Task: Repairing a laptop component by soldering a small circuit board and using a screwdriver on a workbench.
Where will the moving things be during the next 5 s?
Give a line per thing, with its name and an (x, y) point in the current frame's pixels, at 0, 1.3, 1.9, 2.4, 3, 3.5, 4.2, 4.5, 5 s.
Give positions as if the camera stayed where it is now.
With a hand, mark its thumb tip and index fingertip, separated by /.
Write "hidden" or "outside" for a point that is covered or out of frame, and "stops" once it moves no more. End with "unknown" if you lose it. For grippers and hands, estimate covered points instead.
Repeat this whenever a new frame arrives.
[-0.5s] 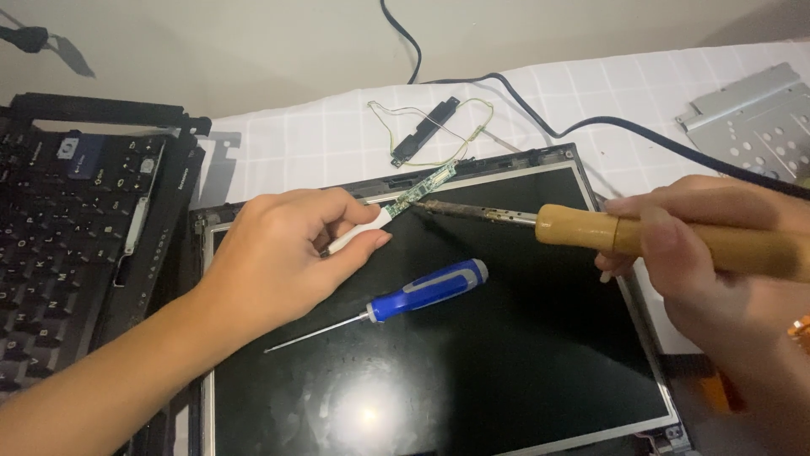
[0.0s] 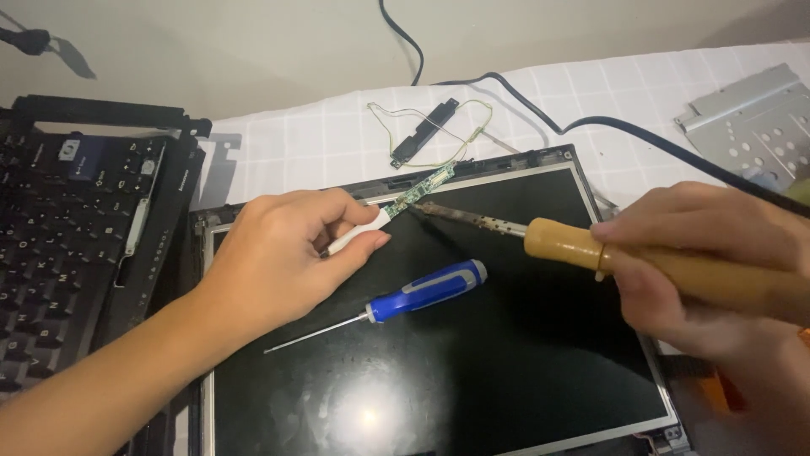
narrow green circuit board with white sleeve: (390, 212) (384, 210) (375, 218) (311, 164) (319, 163) stops
soldering iron with wooden handle: (607, 255) (593, 179) (576, 157) (561, 202) (559, 194) stops
left hand: (376, 240)/(367, 230) (350, 206)/(363, 199) (293, 169)/(341, 179) (242, 142)/(262, 139) (252, 150)/(267, 148) stops
right hand: (610, 258)/(604, 224) (734, 169)/(702, 151) (738, 141)/(670, 133) (704, 225)/(656, 177) (688, 226)/(649, 182) (683, 220)/(645, 184) (680, 237)/(638, 185) (675, 225)/(637, 184) (672, 223)/(642, 184)

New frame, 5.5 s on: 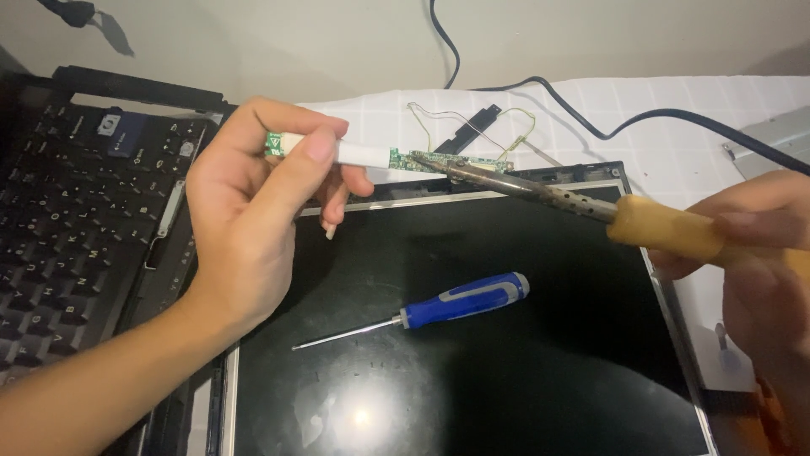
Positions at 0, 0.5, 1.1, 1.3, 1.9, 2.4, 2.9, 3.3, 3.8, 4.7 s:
narrow green circuit board with white sleeve: (389, 157) (389, 158) (394, 161) (370, 154) (386, 157) (409, 153) (413, 142) (395, 137) (396, 143) (424, 151)
soldering iron with wooden handle: (606, 213) (620, 210) (626, 218) (623, 210) (645, 212) (698, 204) (690, 199) (660, 223) (693, 211) (702, 214)
left hand: (326, 145)/(337, 142) (322, 142)/(337, 143) (327, 142)/(343, 146) (295, 124)/(322, 137) (297, 108)/(353, 132) (308, 110)/(369, 139) (316, 107)/(369, 129) (310, 103)/(348, 121) (306, 107)/(337, 135) (330, 122)/(373, 151)
right hand: (743, 259)/(712, 216) (765, 258)/(721, 207) (773, 259)/(715, 209) (791, 264)/(729, 215) (794, 233)/(720, 201) outside/(737, 187) (785, 193)/(732, 185) (766, 226)/(705, 201) (804, 214)/(734, 193) (794, 216)/(736, 202)

